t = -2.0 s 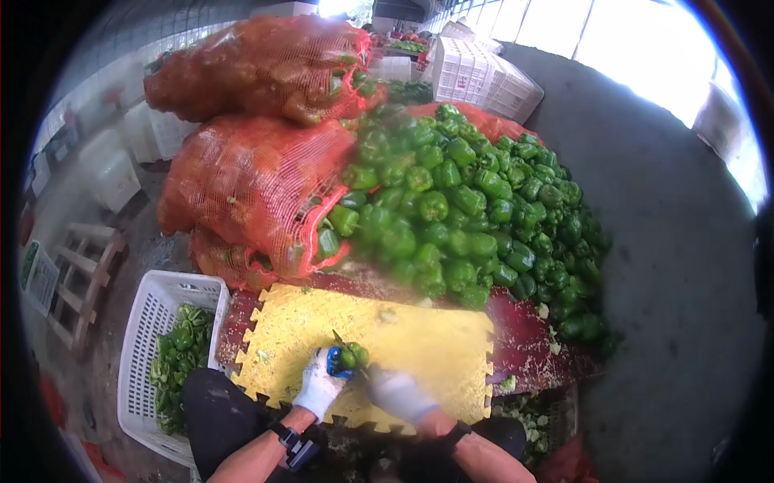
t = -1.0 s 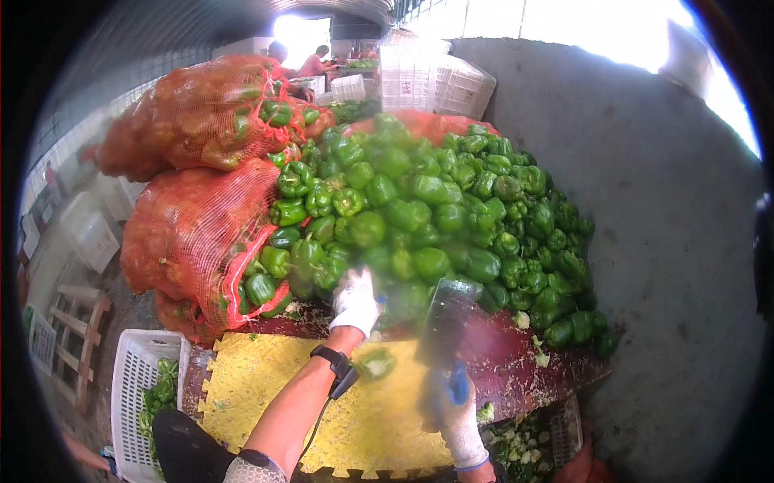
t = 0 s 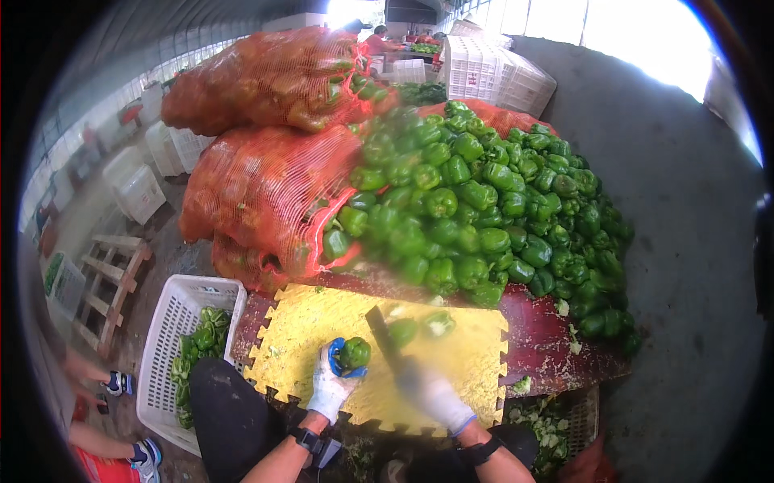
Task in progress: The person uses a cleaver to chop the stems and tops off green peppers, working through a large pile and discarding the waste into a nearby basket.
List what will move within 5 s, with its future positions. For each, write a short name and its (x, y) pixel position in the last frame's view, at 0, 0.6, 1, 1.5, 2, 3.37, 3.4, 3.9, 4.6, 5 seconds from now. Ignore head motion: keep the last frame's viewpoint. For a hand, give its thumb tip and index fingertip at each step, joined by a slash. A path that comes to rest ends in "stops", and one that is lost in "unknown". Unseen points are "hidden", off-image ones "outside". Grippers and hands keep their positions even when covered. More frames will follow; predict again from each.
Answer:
cleaver: (382, 334) (373, 344) (366, 348) (345, 344) (376, 332) (389, 323) (390, 324) (378, 333) (381, 328) (381, 323)
green pepper half: (354, 353) (351, 354) (347, 358) (344, 348) (365, 335) (424, 288) stops
large green pepper: hidden hidden hidden hidden hidden (342, 331) (344, 335) (356, 351) (365, 352) (354, 339)
left hand: (366, 371)/(341, 345) (362, 372)/(340, 345) (350, 372)/(338, 347) (346, 368)/(330, 342) (367, 350)/(356, 324) (369, 337)/(344, 313) (364, 343)/(335, 321) (356, 377)/(347, 324) (364, 378)/(354, 340) (348, 347)/(344, 337)
right hand: (409, 378)/(403, 367) (397, 386)/(398, 377) (388, 386)/(390, 374) (360, 379)/(365, 377) (376, 359)/(383, 346) (410, 358)/(415, 348) (403, 363)/(407, 353) (393, 374)/(393, 357) (385, 369)/(394, 356) (391, 371)/(396, 354)

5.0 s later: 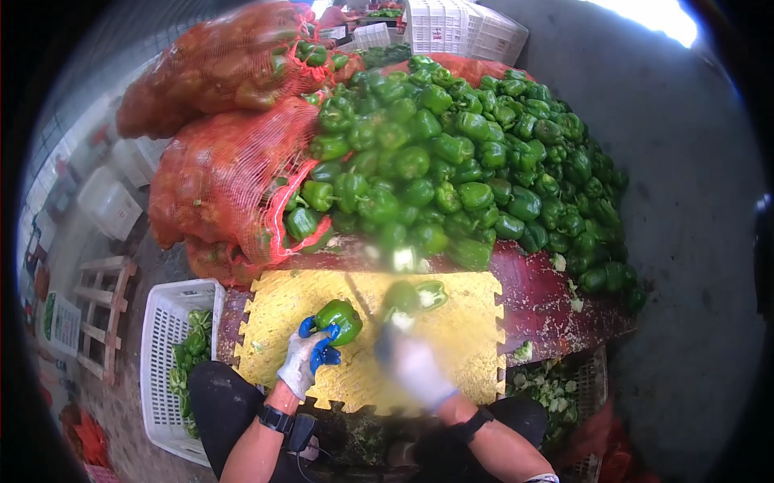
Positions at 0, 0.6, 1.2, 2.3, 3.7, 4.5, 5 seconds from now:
cleaver: (362, 302) (355, 312) (378, 313) (367, 317) (477, 307) stops
large green pepper: (337, 322) (344, 320) (357, 328) (353, 324) (356, 335) (342, 339) (337, 340)
left hand: (332, 332)/(327, 322) (348, 332)/(331, 319) (351, 338)/(343, 336) (363, 340)/(348, 314) (359, 364)/(348, 318) (337, 333)/(345, 318) (334, 323)/(337, 309)
right hand: (381, 352)/(384, 333) (382, 352)/(379, 339) (391, 351)/(399, 338) (377, 353)/(387, 355) (371, 351)/(370, 327) (355, 366)/(352, 332) (343, 365)/(348, 325)

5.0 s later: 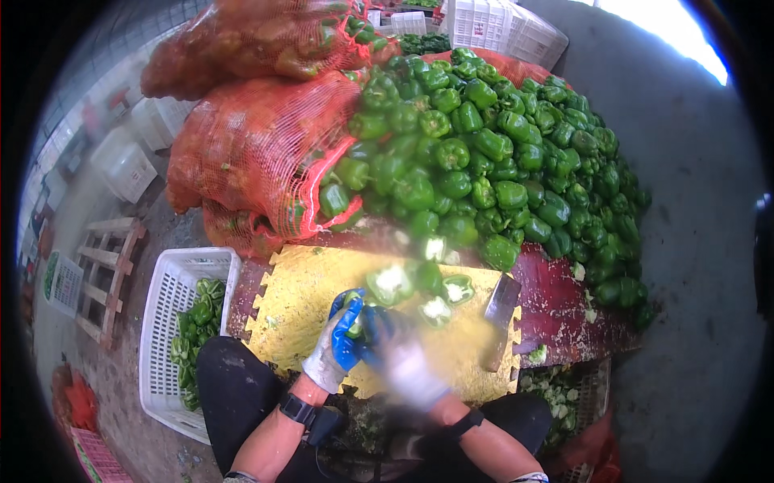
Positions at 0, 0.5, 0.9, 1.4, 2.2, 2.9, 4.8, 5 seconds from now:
green pepper half: (435, 310) (435, 310) (435, 310) (435, 310) (435, 310) (439, 306) (372, 334) (370, 328)
large green pepper: (358, 324) (369, 325) (368, 322) (370, 329) (360, 337) (175, 294) hidden hidden
left hand: (357, 306)/(361, 292) (363, 315)/(366, 298) (363, 313)/(370, 292) (373, 325)/(373, 302) (368, 324)/(376, 318) (170, 291)/(188, 266) (358, 318)/(373, 307) (355, 311)/(362, 296)
right hand: (361, 350)/(371, 310) (394, 333)/(391, 311) (380, 347)/(375, 319) (381, 353)/(380, 317) (370, 356)/(371, 326) (441, 320)/(448, 289) (374, 358)/(372, 328) (377, 349)/(376, 320)

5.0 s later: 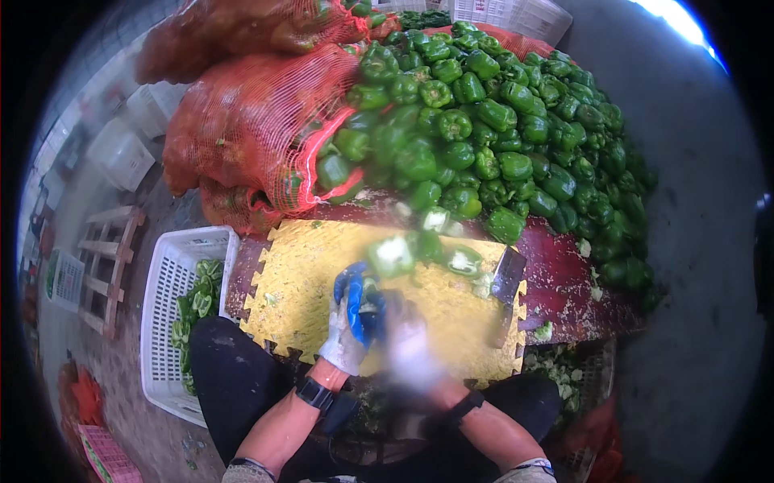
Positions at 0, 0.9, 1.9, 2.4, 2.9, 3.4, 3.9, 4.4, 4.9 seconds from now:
green pepper half: (463, 261) (463, 261) (463, 261) (463, 261) (463, 261) (463, 261) (463, 261) (447, 266) (416, 297)
large green pepper half: (392, 255) (392, 255) (396, 287) (372, 305) (372, 306) (381, 302) (359, 289) hidden hidden
left hand: (356, 284)/(363, 269) (269, 275)/(284, 258) (376, 301)/(381, 270) (377, 285)/(389, 277) (372, 287)/(379, 277) (365, 276)/(378, 275) (374, 293)/(366, 269) (256, 275)/(277, 258) (405, 284)/(403, 268)
right hand: (380, 324)/(378, 294) (401, 285)/(397, 258) (398, 302)/(407, 289) (382, 320)/(379, 297) (381, 322)/(374, 293) (403, 297)/(416, 268) (492, 262)/(503, 243) (438, 273)/(442, 259) (425, 290)/(425, 275)

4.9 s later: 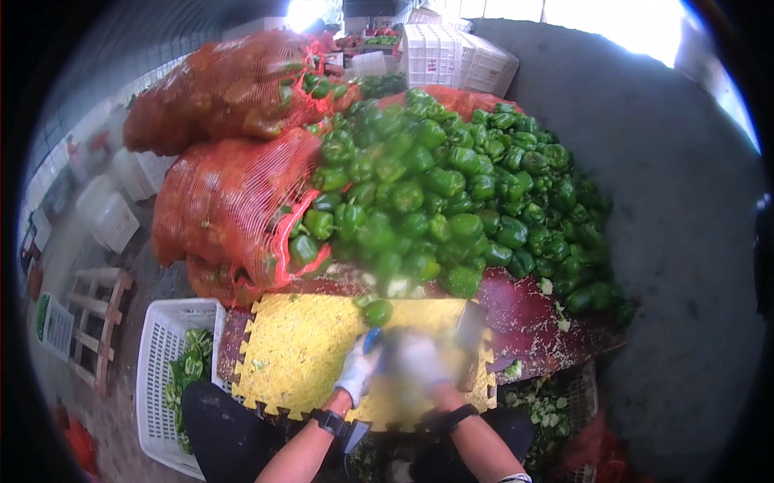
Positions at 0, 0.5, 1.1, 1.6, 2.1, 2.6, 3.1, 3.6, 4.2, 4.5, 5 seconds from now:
green pepper half: (376, 312) (376, 312) (376, 312) (376, 312) (376, 312) (376, 312) (376, 312) (365, 309) (299, 366) (327, 382) (324, 419)
green pepper half: (389, 356) (363, 367) (362, 355) (354, 371) (342, 356) (350, 364) (316, 356) hidden hidden hidden hidden
left hand: (379, 345)/(375, 331) (346, 347)/(362, 344) (345, 344)/(354, 339) (347, 348)/(360, 349) (326, 331)/(342, 324) (336, 343)/(352, 334) (286, 332)/(305, 323) (261, 338)/(278, 327) (307, 337)/(329, 330) (328, 345)/(349, 342) (331, 349)/(354, 346)
right hand: (397, 348)/(395, 335) (379, 369)/(367, 348) (365, 372)/(359, 348) (357, 384)/(349, 364) (382, 353)/(381, 330) (353, 375)/(345, 358) (411, 342)/(413, 315) (373, 321)/(381, 297) (351, 376)/(346, 351) (354, 387)/(346, 364) (350, 398)/(349, 376)

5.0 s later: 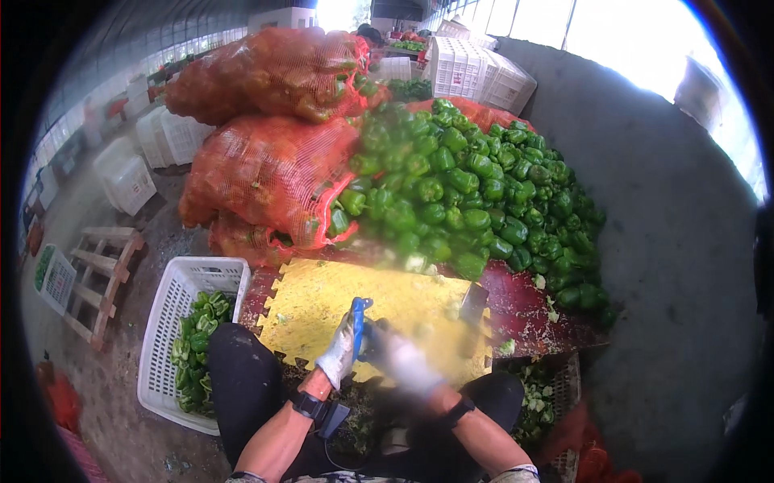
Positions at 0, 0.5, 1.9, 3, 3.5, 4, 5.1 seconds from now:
green pepper half: (366, 337) (357, 349) (181, 301) hidden hidden hidden hidden
green pepper half: (415, 262) (415, 262) (415, 262) (339, 319) (350, 333) (350, 342) (368, 331)
left hand: (355, 305)/(371, 309) (358, 320)/(372, 317) (178, 296)/(197, 285) (320, 301)/(337, 291) (344, 320)/(354, 301) (335, 318)/(353, 312) (355, 329)/(362, 324)
right hand: (365, 353)/(367, 332) (355, 357)/(350, 333) (424, 302)/(433, 284) (368, 322)/(368, 305) (355, 352)/(356, 326) (354, 348)/(351, 327) (377, 331)/(383, 319)

